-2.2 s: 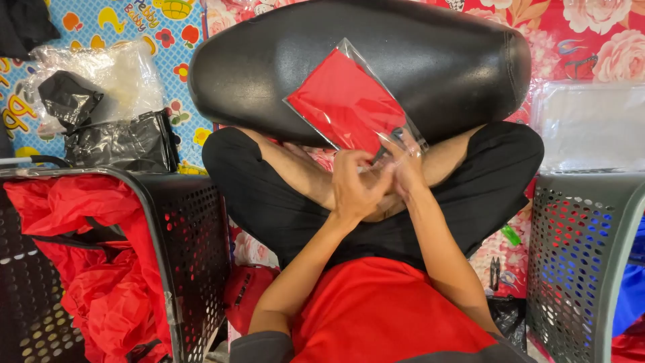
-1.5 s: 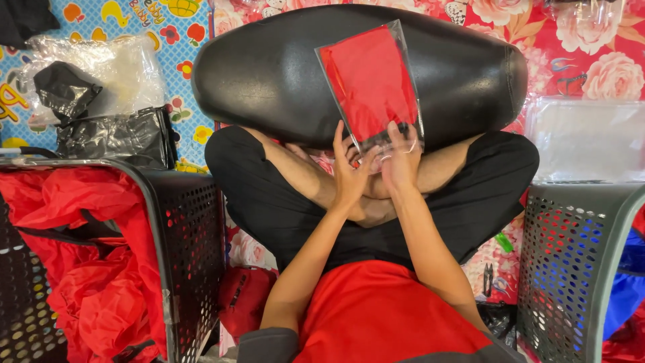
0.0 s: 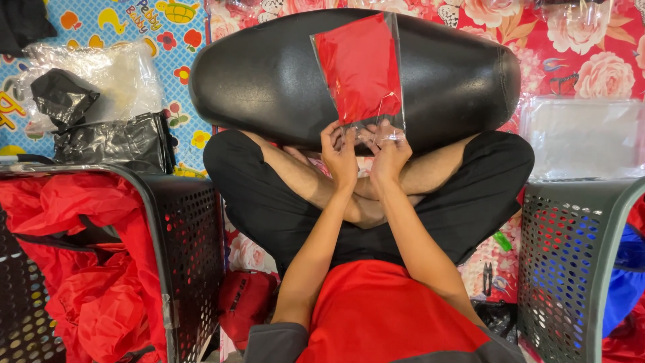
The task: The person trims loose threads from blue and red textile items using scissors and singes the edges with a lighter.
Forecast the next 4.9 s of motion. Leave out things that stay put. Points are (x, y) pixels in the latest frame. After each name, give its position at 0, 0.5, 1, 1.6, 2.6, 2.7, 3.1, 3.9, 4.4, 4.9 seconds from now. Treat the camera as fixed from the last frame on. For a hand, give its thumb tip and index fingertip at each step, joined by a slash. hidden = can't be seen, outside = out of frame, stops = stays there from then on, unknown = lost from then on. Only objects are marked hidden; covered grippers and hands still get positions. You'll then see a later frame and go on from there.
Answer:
left hand: (355, 129)/(341, 122) (355, 129)/(340, 124) (356, 130)/(346, 122) (352, 124)/(345, 125) (344, 132)/(342, 136) (345, 132)/(341, 137) (346, 131)/(342, 137) (345, 133)/(341, 137) (348, 136)/(343, 138) (343, 136)/(337, 139)
right hand: (387, 121)/(384, 127) (366, 131)/(368, 127) (369, 121)/(372, 120) (365, 126)/(367, 127) (347, 132)/(340, 117) (345, 129)/(337, 109) (343, 120)/(349, 102) (338, 118)/(355, 104) (341, 116)/(337, 88) (368, 130)/(356, 105)

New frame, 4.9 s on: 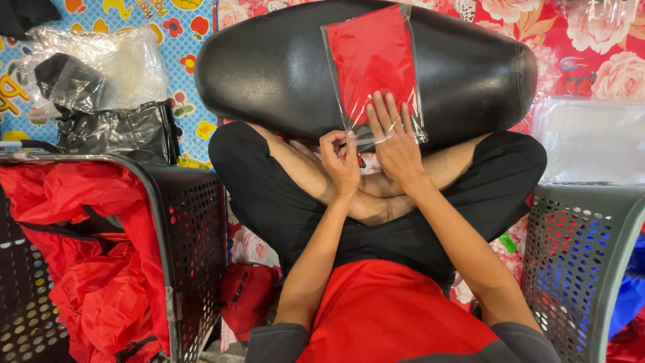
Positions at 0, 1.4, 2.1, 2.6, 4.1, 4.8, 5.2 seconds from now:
red fabric cover in clear plastic bag: (373, 67) (383, 72) (384, 72) (385, 71) (375, 78) (350, 63) (347, 61)
left hand: (353, 133)/(346, 136) (351, 148)/(351, 152) (346, 156)/(334, 146) (380, 112)/(364, 114) (361, 107)/(345, 103) (388, 90)/(397, 61) (386, 86)/(397, 61)
right hand: (378, 128)/(367, 102) (418, 130)/(418, 133) (424, 130)/(426, 140) (423, 145)/(442, 134) (378, 111)/(391, 109) (378, 112)/(389, 105) (374, 105)/(384, 104)

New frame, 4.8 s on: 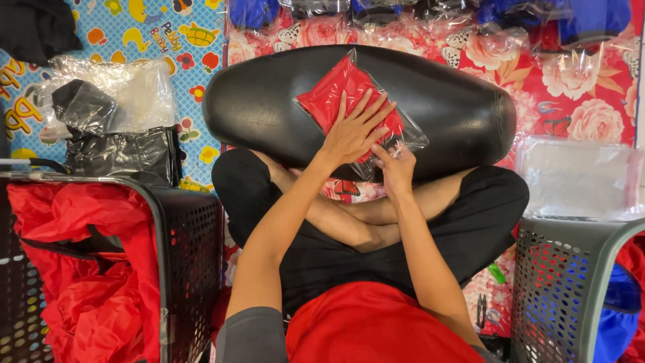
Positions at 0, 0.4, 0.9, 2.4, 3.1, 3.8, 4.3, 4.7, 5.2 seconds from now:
red fabric cover in clear plastic bag: (353, 107) (350, 106) (349, 118) outside (637, 6) (610, 41) stops
blue fabric cover with black trim: (615, 313) (615, 313) (615, 313) (615, 313) (615, 313) (615, 313) (615, 313) (565, 336) (609, 334)
left hand: (386, 130)/(394, 104) (384, 126)/(394, 104) (368, 119)/(375, 97) (410, 138)/(408, 127) (409, 138)/(409, 126) (413, 147)/(412, 136) (368, 187)/(374, 176) (391, 189)/(394, 185) (412, 197)/(415, 194)
right hand: (375, 148)/(386, 141) (372, 142)/(382, 141) (372, 145)/(380, 148) outside (622, 41)/(615, 41) (527, 279)/(537, 265) (601, 318)/outside (529, 317)/(552, 309) unknown

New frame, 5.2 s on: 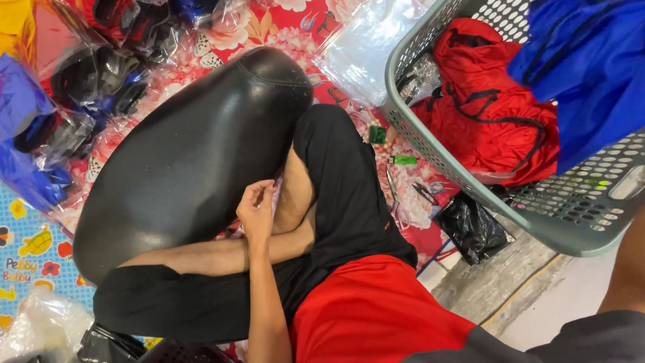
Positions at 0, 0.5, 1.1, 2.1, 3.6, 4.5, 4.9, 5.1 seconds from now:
blue fabric cover with black trim: (456, 124) (390, 74) (185, 236) (172, 211) (231, 123) (227, 134) (209, 148) (217, 142)
left hand: (273, 188)/(272, 183) (254, 193)/(232, 174) (187, 218)/(115, 184) (82, 246)/(78, 244) (190, 167)/(189, 166) (199, 192)/(190, 178) (209, 200)/(197, 191) (212, 204)/(200, 194)

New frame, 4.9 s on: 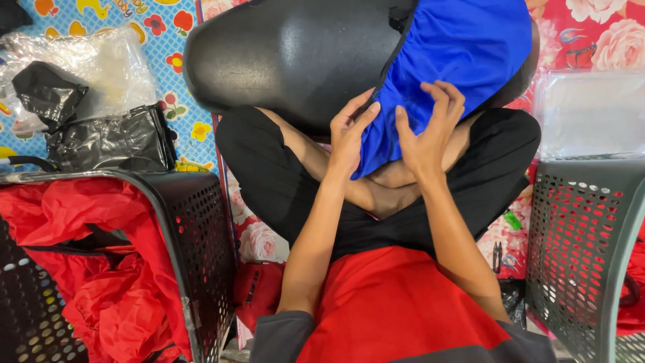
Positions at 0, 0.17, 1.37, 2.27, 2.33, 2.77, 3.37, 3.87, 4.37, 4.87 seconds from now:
blue fabric cover with black trim: (448, 71) (444, 71) (384, 45) (421, 59) (427, 58) (446, 63) (446, 71) (438, 104) (423, 115) (419, 114)
left hand: (383, 107)/(378, 90) (382, 113)/(377, 95) (413, 139)/(401, 131) (446, 121)/(435, 111) (446, 126)/(437, 116) (457, 119)/(465, 100) (472, 127)/(476, 122) (481, 164)/(479, 163) (469, 168)/(468, 167) (474, 168)/(472, 168)
right hand: (397, 108)/(422, 87) (412, 129)/(442, 109) outside (475, 109)/(470, 105) (481, 107)/(476, 103) (500, 111)/(490, 104) (512, 116)/(501, 118) (496, 156)/(493, 154) (487, 159)/(484, 173) (491, 167)/(487, 178)

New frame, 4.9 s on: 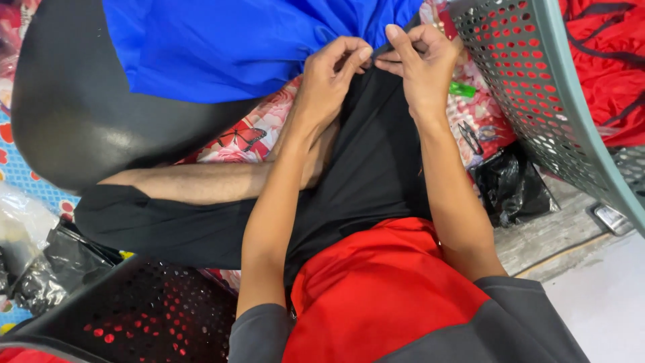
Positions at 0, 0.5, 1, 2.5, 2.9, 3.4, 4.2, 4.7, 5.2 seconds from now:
blue fabric cover with black trim: (252, 45) (251, 39) (258, 47) (251, 54) (251, 58) (249, 63) (246, 67) stops
pink-handled scissors: hidden (434, 138) (441, 152) (399, 136) (398, 122) (396, 111) (392, 105) (396, 102) (454, 110)
left hand: (365, 54)/(369, 55) (378, 59)/(378, 55) (378, 55)/(379, 53) (372, 52)/(369, 54) (373, 52)/(368, 56) (365, 52)/(368, 54) (361, 54)/(365, 56) (365, 55)/(367, 55) (356, 59)/(362, 67)
right hand: (392, 33)/(402, 50) (477, 151)/(482, 137) (438, 166)/(443, 155) (395, 168)/(394, 165) (391, 154)/(392, 153) (387, 144)/(391, 141) (384, 141)/(391, 138) (386, 141)/(392, 136) (436, 144)/(443, 145)

